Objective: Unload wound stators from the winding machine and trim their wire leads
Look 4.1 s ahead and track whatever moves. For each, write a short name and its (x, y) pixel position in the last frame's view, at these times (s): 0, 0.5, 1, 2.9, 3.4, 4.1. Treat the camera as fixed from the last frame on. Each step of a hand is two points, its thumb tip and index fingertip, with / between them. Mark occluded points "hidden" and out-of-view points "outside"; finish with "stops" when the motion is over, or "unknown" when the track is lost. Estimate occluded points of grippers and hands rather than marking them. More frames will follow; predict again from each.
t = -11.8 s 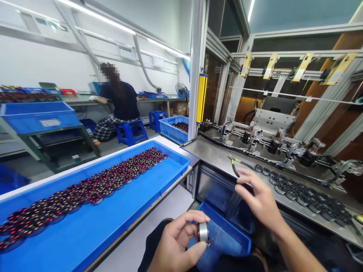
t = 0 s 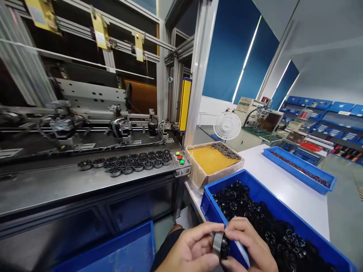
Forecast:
silver stator core: (217, 243) (225, 248) (220, 245) (197, 231) (212, 244) (214, 242)
black plastic end cap: (225, 246) (231, 253) (226, 249) (191, 236) (207, 244) (209, 242)
left hand: (215, 267)/(222, 231) outside/(228, 234) outside/(226, 234) (210, 250)/(208, 212) (220, 266)/(222, 230) outside/(219, 232)
right hand: (230, 262)/(226, 241) (237, 254)/(234, 244) (235, 254)/(230, 241) unknown

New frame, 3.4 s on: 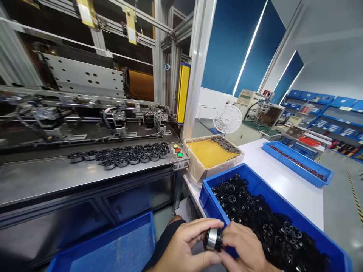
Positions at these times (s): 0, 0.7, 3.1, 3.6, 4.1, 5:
silver stator core: hidden hidden hidden hidden (223, 174) (200, 233)
left hand: (220, 262)/(222, 225) (222, 269)/(219, 227) unknown
right hand: (221, 248)/(219, 250) (227, 242)/(220, 232) (256, 215)/(245, 207) unknown

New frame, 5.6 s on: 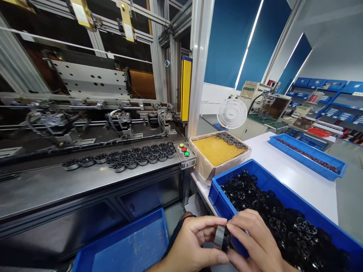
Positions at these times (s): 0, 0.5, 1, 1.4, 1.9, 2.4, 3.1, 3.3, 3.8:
silver stator core: (220, 236) (219, 240) (216, 236) (215, 234) (216, 232) (218, 238) (217, 241) stops
black plastic end cap: (226, 240) (224, 244) (217, 240) (212, 238) (210, 232) (212, 238) (212, 242) stops
black plastic end cap: hidden hidden hidden hidden (224, 233) (224, 242) (224, 244) stops
right hand: (235, 245)/(228, 233) (233, 253)/(226, 235) (240, 217)/(239, 203) (266, 204)/(259, 204) (229, 242)/(228, 247) (234, 244)/(225, 235) (232, 250)/(226, 234) (234, 247)/(225, 235) (233, 255)/(224, 236)

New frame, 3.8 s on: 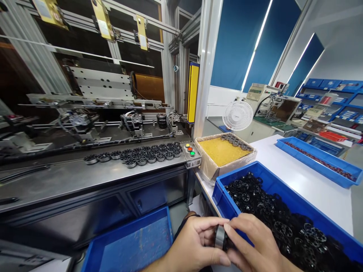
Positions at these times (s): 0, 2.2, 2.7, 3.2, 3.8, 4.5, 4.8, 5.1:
silver stator core: hidden hidden hidden (217, 197) (220, 248) (217, 250) (215, 228) (212, 223)
black plastic end cap: hidden hidden hidden hidden (226, 254) (223, 254) (216, 235) (209, 228)
left hand: outside/(233, 227) (217, 144)/(216, 137) (243, 146)/(241, 142) (221, 206)/(224, 193) outside/(227, 233) outside/(227, 236) (213, 233)/(218, 216) (218, 235)/(218, 218)
right hand: (234, 248)/(226, 230) (262, 219)/(251, 215) unknown

